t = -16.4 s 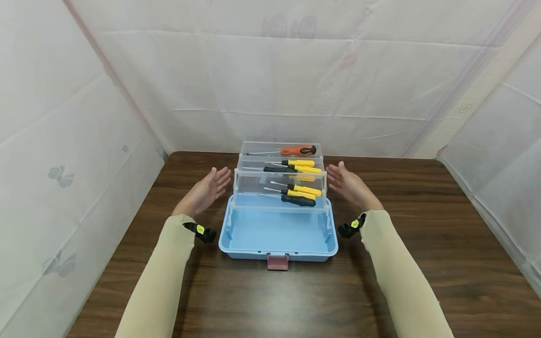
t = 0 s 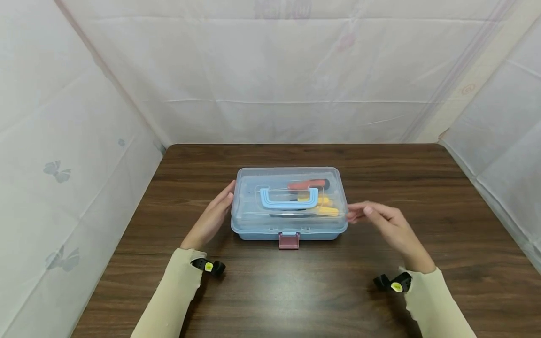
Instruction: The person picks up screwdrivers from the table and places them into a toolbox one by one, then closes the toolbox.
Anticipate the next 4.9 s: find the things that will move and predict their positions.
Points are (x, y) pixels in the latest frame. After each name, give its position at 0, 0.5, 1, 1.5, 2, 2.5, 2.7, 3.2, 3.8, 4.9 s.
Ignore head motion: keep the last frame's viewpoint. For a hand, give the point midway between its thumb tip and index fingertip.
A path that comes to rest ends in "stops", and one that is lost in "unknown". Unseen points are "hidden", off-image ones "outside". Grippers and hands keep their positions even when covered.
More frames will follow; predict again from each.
right hand: (350, 210) (311, 244) (295, 248) (290, 255) (292, 255) (293, 250) (292, 248) (290, 243) (293, 237) (292, 237)

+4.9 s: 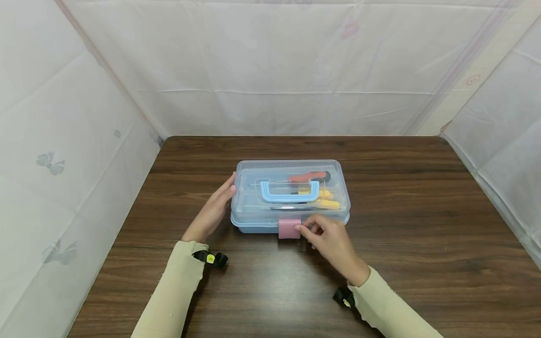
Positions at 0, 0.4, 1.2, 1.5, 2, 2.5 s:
right hand: (293, 231) (294, 240) stops

